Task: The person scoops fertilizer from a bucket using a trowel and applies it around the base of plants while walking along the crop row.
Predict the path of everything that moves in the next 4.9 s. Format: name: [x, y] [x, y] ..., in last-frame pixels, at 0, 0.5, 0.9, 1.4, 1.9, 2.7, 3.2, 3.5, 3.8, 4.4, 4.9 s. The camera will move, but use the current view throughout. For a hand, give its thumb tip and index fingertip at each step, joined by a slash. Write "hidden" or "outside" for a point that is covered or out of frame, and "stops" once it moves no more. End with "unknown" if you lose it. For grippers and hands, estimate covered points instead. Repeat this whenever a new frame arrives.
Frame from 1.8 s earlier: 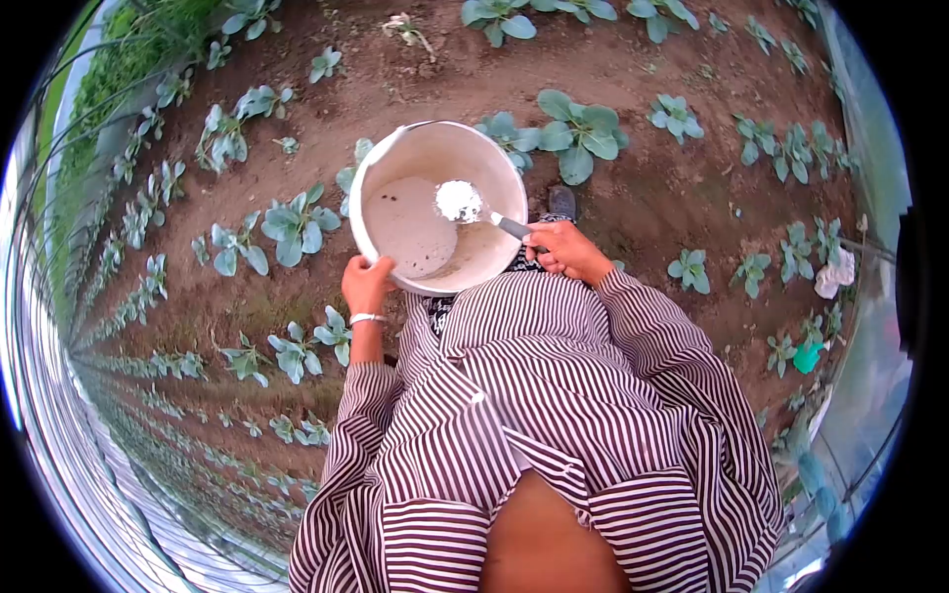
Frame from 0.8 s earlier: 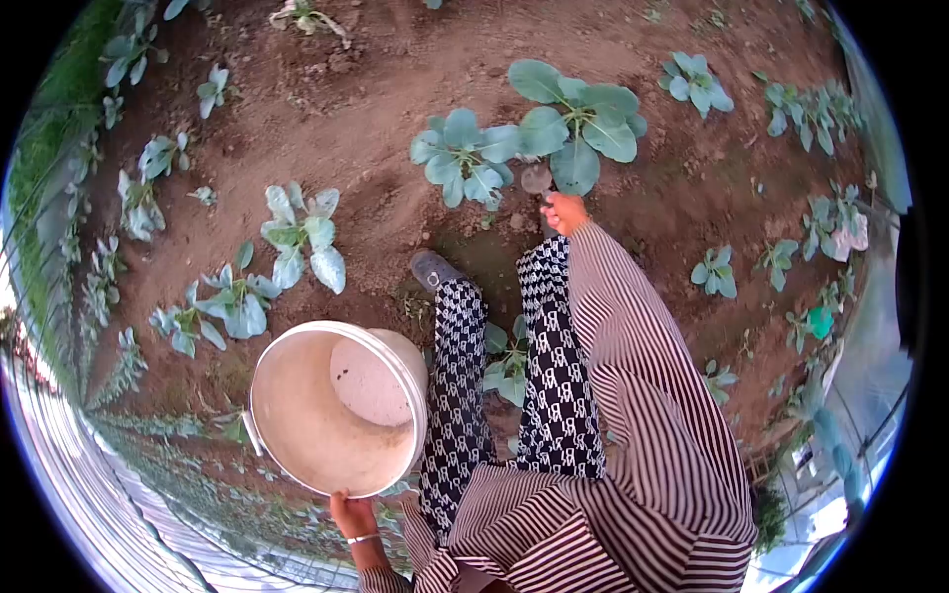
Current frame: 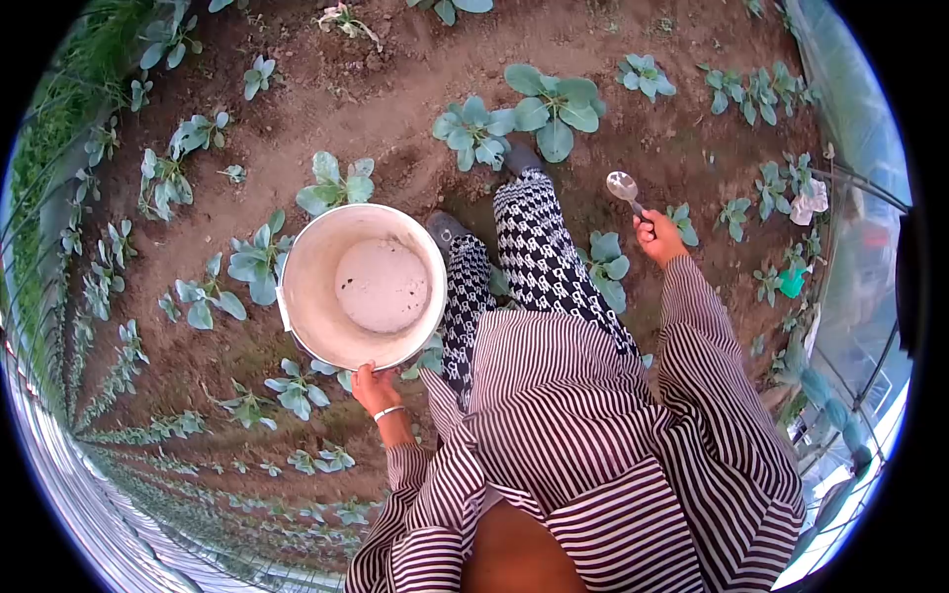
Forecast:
white plastic bucket: [363, 286] [370, 262] [409, 253] [395, 267] [365, 265] [399, 275] [400, 300] [398, 290] [398, 253] [419, 234] [406, 212]
metal scoop trowel with gray handle: [632, 200] [619, 179] [486, 233] [484, 263] [543, 240] [529, 66] [508, 71] [520, 73] [499, 42] [416, 210] [408, 201]
left hand: [367, 363]/[367, 364] [359, 340]/[356, 341] [376, 333]/[367, 336] [358, 344]/[350, 349] [337, 338]/[337, 340] [387, 347]/[376, 338] [393, 352]/[392, 353] [394, 357]/[386, 353] [388, 330]/[378, 323] [389, 319]/[365, 318] [366, 296]/[352, 302]
right hand: [645, 211]/[646, 212] [638, 202]/[630, 202] [535, 240]/[524, 247] [528, 279]/[516, 281] [585, 275]/[568, 268] [545, 72]/[546, 69] [512, 77]/[517, 79] [527, 82]/[526, 78] [528, 60]/[525, 50] [426, 219]/[430, 224] [454, 202]/[448, 205]

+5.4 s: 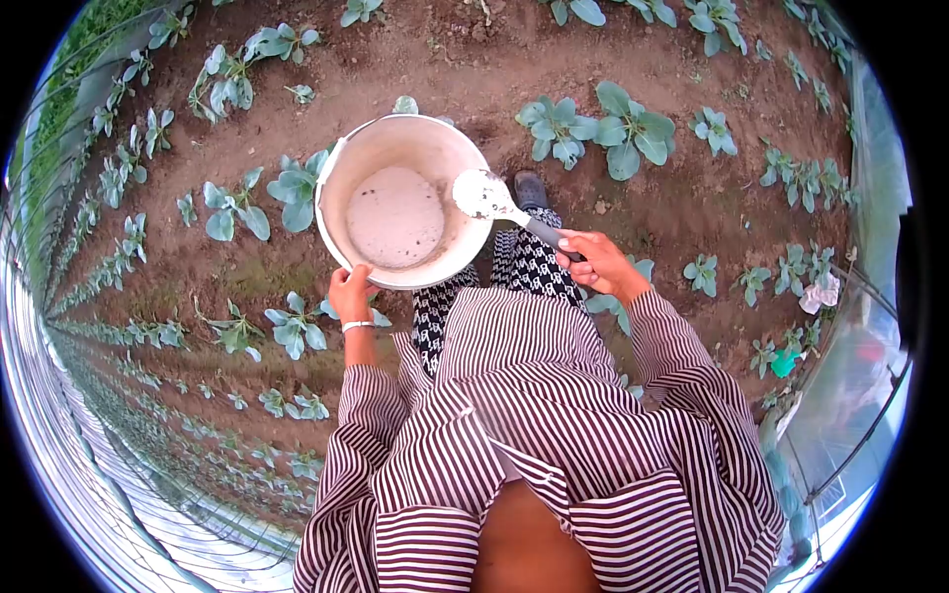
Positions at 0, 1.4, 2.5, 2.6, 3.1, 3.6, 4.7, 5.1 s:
white plastic bucket: [403, 202] [309, 267] [316, 230] [314, 231] [236, 256] [216, 269] [196, 290] [178, 275]
metal scoop trowel with gray handle: [516, 213] [524, 214] [335, 196] [333, 194] [260, 248] [245, 293] [319, 251] [317, 261]
left hand: [363, 265]/[358, 267] [289, 327]/[287, 331] [277, 292]/[264, 284] [273, 293]/[260, 285] [220, 292]/[214, 288] [193, 308]/[194, 307] [190, 335]/[195, 335] [172, 317]/[178, 317]
right hand: [566, 245]/[551, 230] [537, 227]/[541, 230] [347, 203]/[350, 208] [345, 201]/[348, 206] [277, 262]/[282, 266] [262, 320]/[270, 308] [322, 271]/[331, 272] [321, 285]/[330, 287]

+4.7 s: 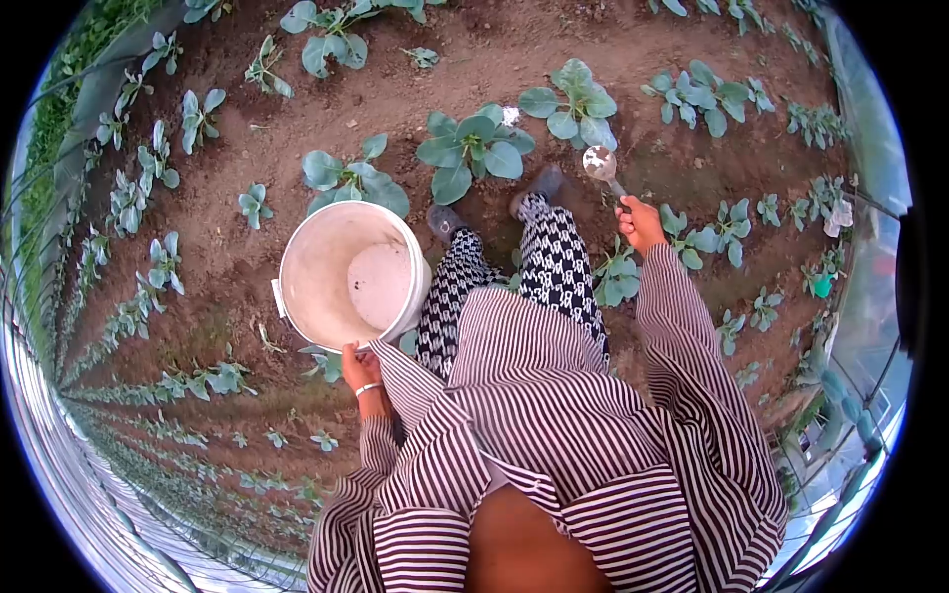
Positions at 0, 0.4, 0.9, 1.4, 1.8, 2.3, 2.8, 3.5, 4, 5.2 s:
white plastic bucket: [353, 276] [334, 250] [363, 202] [425, 225] [362, 240] [286, 268] [257, 299] [238, 307] [233, 285] [227, 324]
metal scoop trowel with gray handle: [611, 179] [617, 188] [575, 154] [422, 192] [373, 223] [303, 294] [392, 245] [435, 244] [462, 276] [244, 285]
left hand: [350, 345]/[355, 346] [328, 318]/[332, 318] [331, 278]/[329, 278] [368, 300]/[348, 290] [314, 301]/[301, 294] [253, 314]/[245, 310] [233, 353]/[234, 352] [228, 356]/[233, 356] [218, 338]/[220, 338] [211, 372]/[206, 366]
right hand: [623, 198]/[625, 201] [630, 211]/[631, 215] [618, 199]/[606, 182] [433, 194]/[438, 201] [402, 233]/[405, 237] [339, 318]/[337, 310] [413, 271]/[411, 271] [440, 263]/[444, 264] [469, 289]/[472, 290] [254, 289]/[259, 294]

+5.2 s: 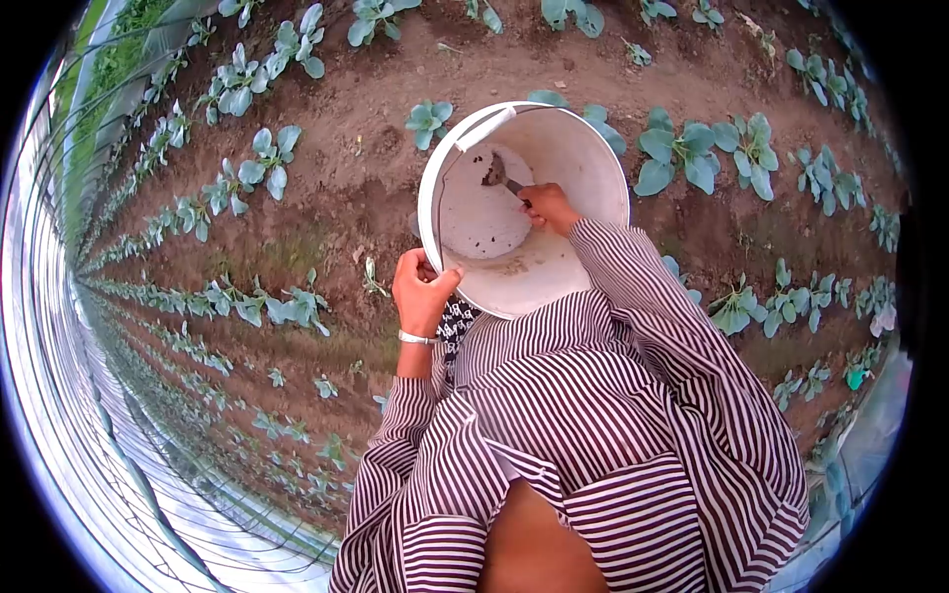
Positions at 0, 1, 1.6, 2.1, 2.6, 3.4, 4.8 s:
white plastic bucket: [523, 209] [335, 215] [304, 243] [303, 212] [325, 171] [318, 177] [231, 241]
metal scoop trowel with gray handle: [506, 181] [468, 206] [511, 196] [518, 170] [401, 157] [349, 166] [343, 195]
left hand: [452, 269]/[436, 260] [297, 264]/[297, 264] [286, 293]/[292, 295] [275, 261]/[281, 261] [286, 219]/[285, 215] [277, 216]/[271, 211] [215, 279]/[221, 280]
right hand: [521, 191]/[522, 199] [490, 235]/[489, 238] [520, 209]/[524, 215] [529, 202]/[531, 208] [428, 184]/[429, 179] [363, 174]/[366, 181] [346, 208]/[353, 212]

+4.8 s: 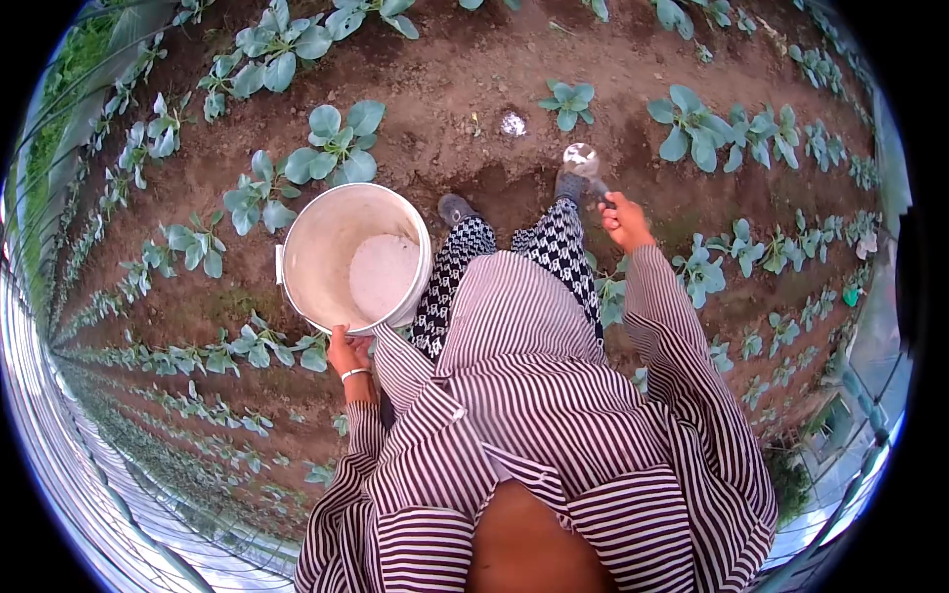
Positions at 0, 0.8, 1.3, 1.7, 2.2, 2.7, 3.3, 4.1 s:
white plastic bucket: [356, 259] [363, 185] [457, 185] [455, 201] [309, 230] [274, 240] [260, 260] [233, 269]
metal scoop trowel with gray handle: [593, 178] [597, 162] [463, 166] [451, 166] [355, 237] [333, 249] [429, 207] [426, 209]
left hand: [342, 326]/[346, 326] [328, 250]/[327, 252] [385, 245]/[364, 236] [381, 260]/[363, 250] [279, 269]/[265, 266] [242, 288]/[240, 289] [234, 312]/[234, 314] [218, 316]/[221, 318]
right hand: [608, 194]/[610, 199] [625, 203]/[617, 200] [477, 170]/[479, 180] [472, 177]/[475, 185] [387, 264]/[388, 269] [363, 276]/[363, 273] [434, 222]/[438, 227] [436, 236]/[441, 239]

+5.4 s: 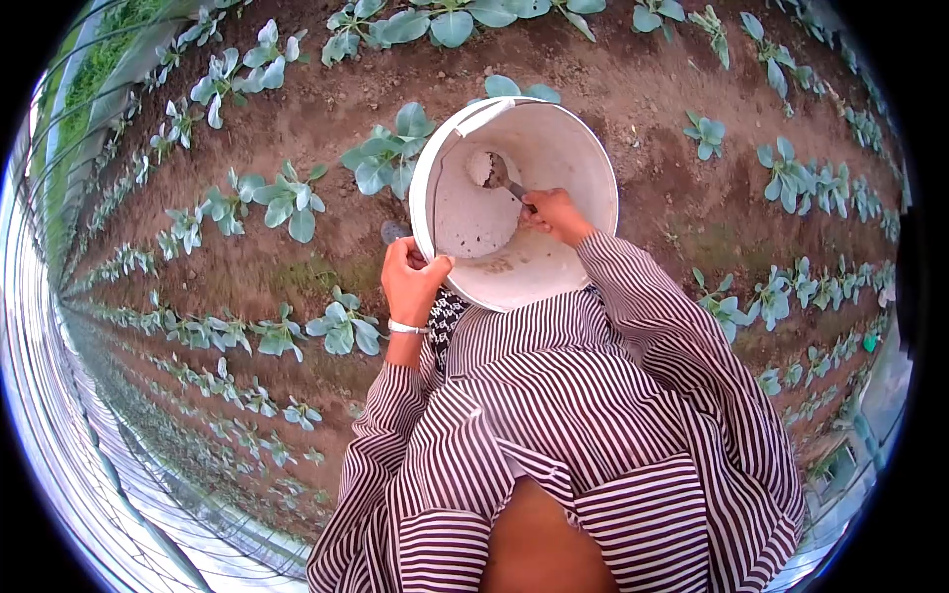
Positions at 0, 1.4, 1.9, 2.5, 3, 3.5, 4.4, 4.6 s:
white plastic bucket: [513, 203] [266, 257] [265, 246] [265, 253] [248, 257] [264, 235] [253, 230] [226, 242]
metal scoop trowel with gray handle: [506, 182] [466, 227] [472, 263] [462, 257] [464, 231] [402, 220] [280, 214] [241, 232]
left hand: [438, 257]/[422, 246] [243, 310]/[250, 310] [240, 295]/[245, 294] [243, 304]/[248, 303] [233, 301]/[239, 302] [233, 282]/[234, 281] [222, 270]/[219, 262] [206, 271]/[203, 265]
right hand: [525, 196]/[526, 205] [467, 241]/[470, 245] [476, 284]/[479, 288] [471, 269]/[474, 271] [474, 256]/[475, 260] [419, 263]/[422, 265] [289, 223]/[293, 229] [253, 248]/[255, 253]

